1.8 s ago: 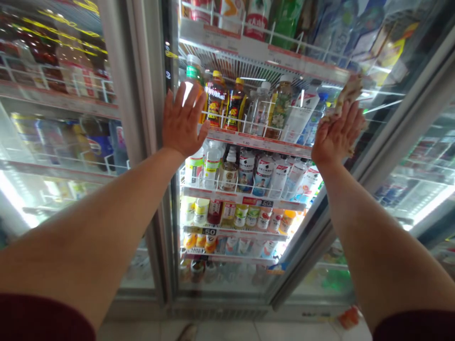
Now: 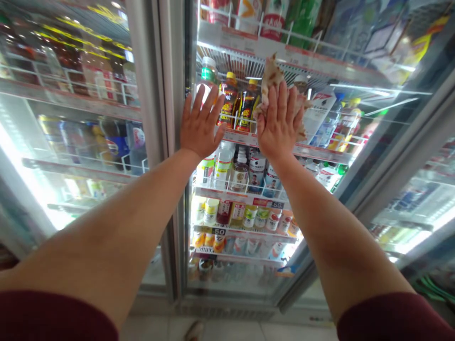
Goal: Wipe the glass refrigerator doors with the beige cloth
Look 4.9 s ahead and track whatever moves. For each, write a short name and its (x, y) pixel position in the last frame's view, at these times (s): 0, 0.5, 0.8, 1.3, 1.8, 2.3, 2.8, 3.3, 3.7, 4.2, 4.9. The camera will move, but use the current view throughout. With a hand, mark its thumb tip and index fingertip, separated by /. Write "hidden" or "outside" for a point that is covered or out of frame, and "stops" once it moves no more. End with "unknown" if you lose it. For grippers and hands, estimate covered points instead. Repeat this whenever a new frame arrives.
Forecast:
beige patterned cloth: (277, 95) (250, 144) (266, 101) (314, 54) (314, 80) (307, 138) (314, 126) (334, 90) (319, 123) (303, 157) (296, 38)
right hand: (261, 115)/(269, 88) (242, 161)/(240, 138) (256, 124)/(252, 95) (292, 67)/(311, 33) (296, 100)/(308, 72) (291, 152)/(300, 130) (298, 143)/(306, 119) (314, 108)/(331, 84) (301, 138)/(314, 117) (287, 169)/(293, 149) (271, 41)/(289, 6)

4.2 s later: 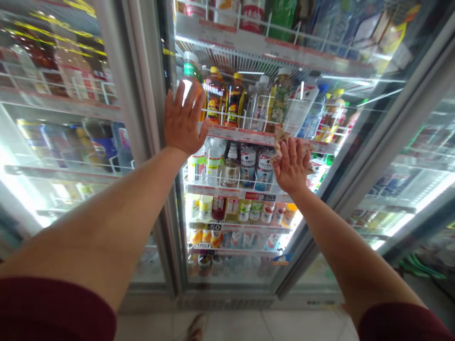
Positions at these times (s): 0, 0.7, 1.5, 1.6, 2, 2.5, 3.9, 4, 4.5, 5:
beige patterned cloth: (289, 150) (271, 30) (243, 120) (245, 128) (299, 52) (293, 97) (279, 105) (271, 124) (297, 131) (299, 171)
right hand: (274, 161)/(279, 142) (246, 33)/outside (233, 139)/(228, 113) (237, 148)/(228, 126) (279, 71)/(294, 38) (276, 118)/(289, 93) (262, 126)/(273, 100) (256, 140)/(264, 114) (281, 147)/(289, 126) (287, 181)/(296, 164)

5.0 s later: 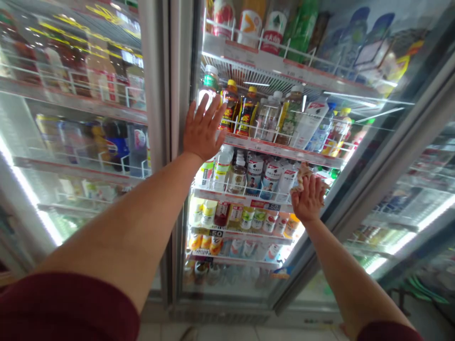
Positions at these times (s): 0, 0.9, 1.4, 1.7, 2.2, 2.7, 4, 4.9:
beige patterned cloth: (306, 182) (321, 134) (285, 118) (262, 115) (243, 127) (239, 136) (212, 143) (208, 146)
left hand: (225, 132)/(228, 101) (224, 131)/(227, 102) (223, 132)/(228, 104) (224, 131)/(229, 104) (232, 144)/(238, 123) (228, 138)/(233, 116) (228, 159)/(236, 139) (218, 166)/(231, 150)
right hand: (295, 191)/(303, 175) (303, 144)/(321, 127) (268, 136)/(281, 115) (248, 132)/(256, 109) (229, 142)/(226, 117) (307, 154)/(318, 134) (307, 156)/(315, 139) (309, 157)/(317, 138)

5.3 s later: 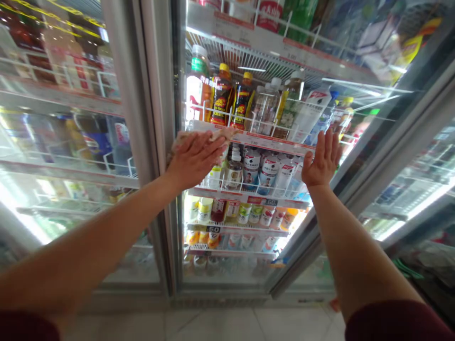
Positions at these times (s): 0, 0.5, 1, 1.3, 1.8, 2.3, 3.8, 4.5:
beige patterned cloth: (200, 144) (215, 155) (230, 178) (240, 201) (240, 199) (250, 196) (261, 198) (216, 141)
left hand: (214, 164)/(226, 148) (226, 169)/(241, 158) (235, 190)/(252, 185) (241, 210)/(257, 210) (243, 205)/(258, 201) (254, 202)/(268, 198) (265, 204)/(279, 200) (229, 156)/(231, 134)

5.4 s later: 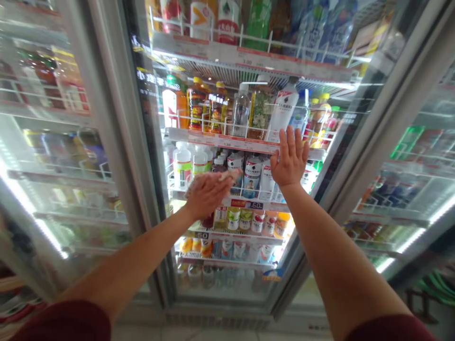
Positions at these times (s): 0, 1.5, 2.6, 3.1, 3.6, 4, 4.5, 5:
beige patterned cloth: (212, 184) (208, 158) (215, 162) (235, 159) (252, 150) (261, 154) (271, 143) (250, 141)
left hand: (221, 193)/(233, 185) (217, 173)/(229, 163) (213, 160)/(215, 157) (235, 174)/(250, 163) (239, 159)/(251, 151) (205, 153)/(209, 133) stops
right hand: (276, 152)/(279, 131) (277, 152)/(279, 131) (276, 152)/(279, 131) (274, 153)/(280, 131) (270, 156)/(271, 137) (263, 165)/(257, 150) (267, 161)/(264, 143) (258, 149)/(246, 136)

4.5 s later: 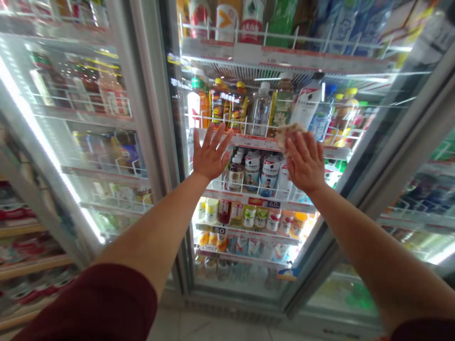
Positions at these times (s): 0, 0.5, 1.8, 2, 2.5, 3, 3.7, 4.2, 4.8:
beige patterned cloth: (294, 141) (273, 139) (297, 108) (274, 132) (291, 115) (324, 98) (288, 129) (327, 118) (333, 131)
right hand: (289, 160)/(285, 142) (280, 147)/(268, 135) (297, 128)/(289, 107) (285, 142)/(272, 124) (293, 134)/(285, 112) (312, 123)/(318, 93) (290, 147)/(280, 129) (318, 137)/(329, 113) (320, 145)/(337, 121)

